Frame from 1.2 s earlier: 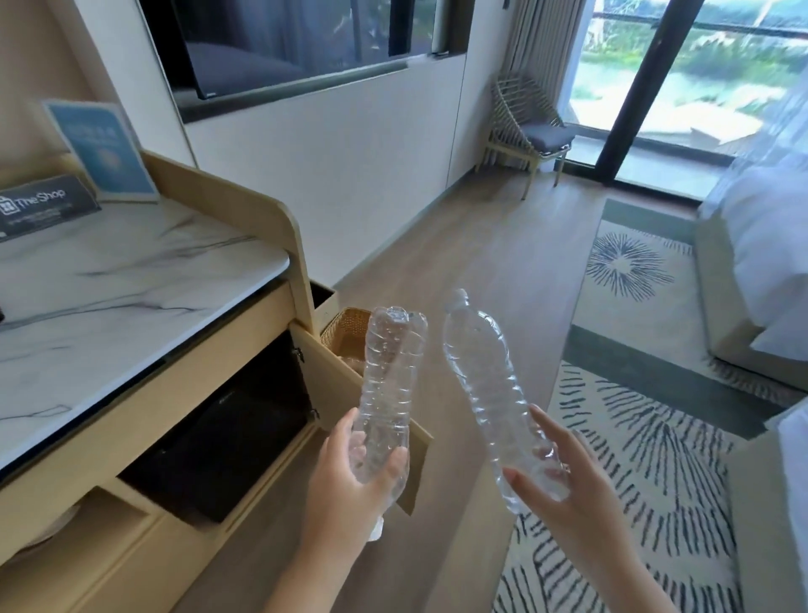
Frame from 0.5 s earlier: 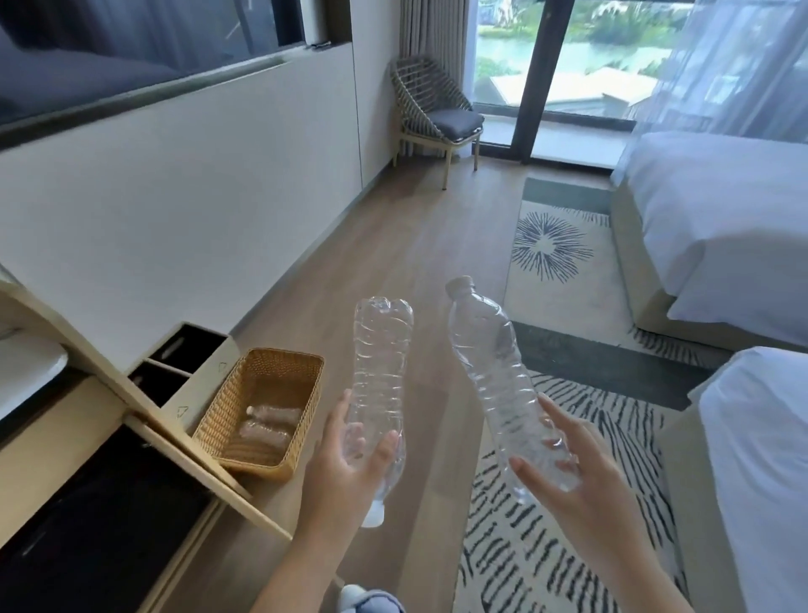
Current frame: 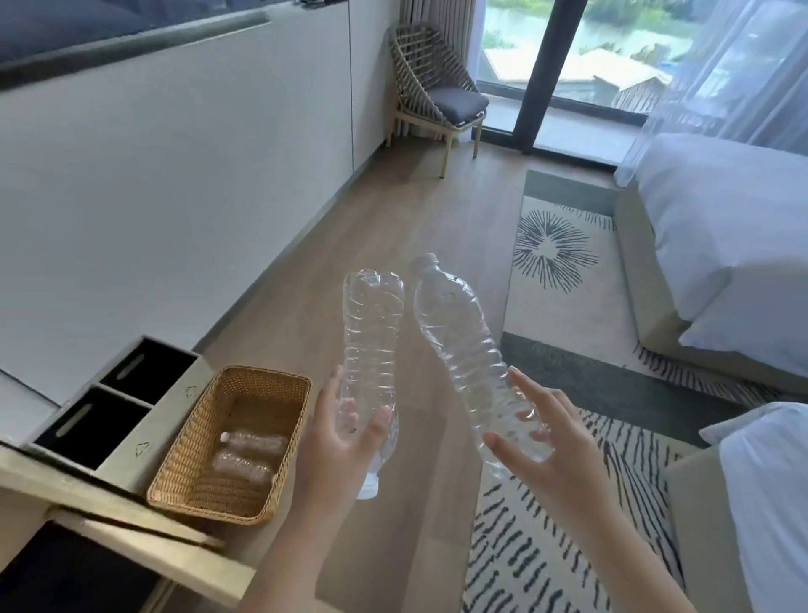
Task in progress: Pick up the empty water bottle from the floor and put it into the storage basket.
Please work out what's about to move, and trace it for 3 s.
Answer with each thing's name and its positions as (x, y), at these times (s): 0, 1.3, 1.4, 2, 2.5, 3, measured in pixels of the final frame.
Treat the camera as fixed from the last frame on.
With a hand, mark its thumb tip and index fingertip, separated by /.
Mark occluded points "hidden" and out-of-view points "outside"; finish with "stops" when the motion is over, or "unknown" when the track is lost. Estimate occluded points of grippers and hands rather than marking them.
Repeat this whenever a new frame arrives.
clear empty plastic water bottle: (369, 374) (197, 289) (180, 288) (183, 334) (214, 429) (225, 472)
clear empty plastic water bottle: (476, 367) (246, 236) (226, 236) (204, 291) (237, 375) (257, 408)
left hand: (390, 409)/(346, 362) (222, 287)/(181, 297) (205, 285)/(165, 294) (203, 321)/(175, 341) (230, 413)/(208, 436) (244, 462)/(222, 484)
right hand: (485, 446)/(507, 371) (271, 248)/(257, 230) (252, 247)/(238, 230) (225, 290)/(212, 284) (247, 374)/(244, 367) (268, 412)/(266, 401)

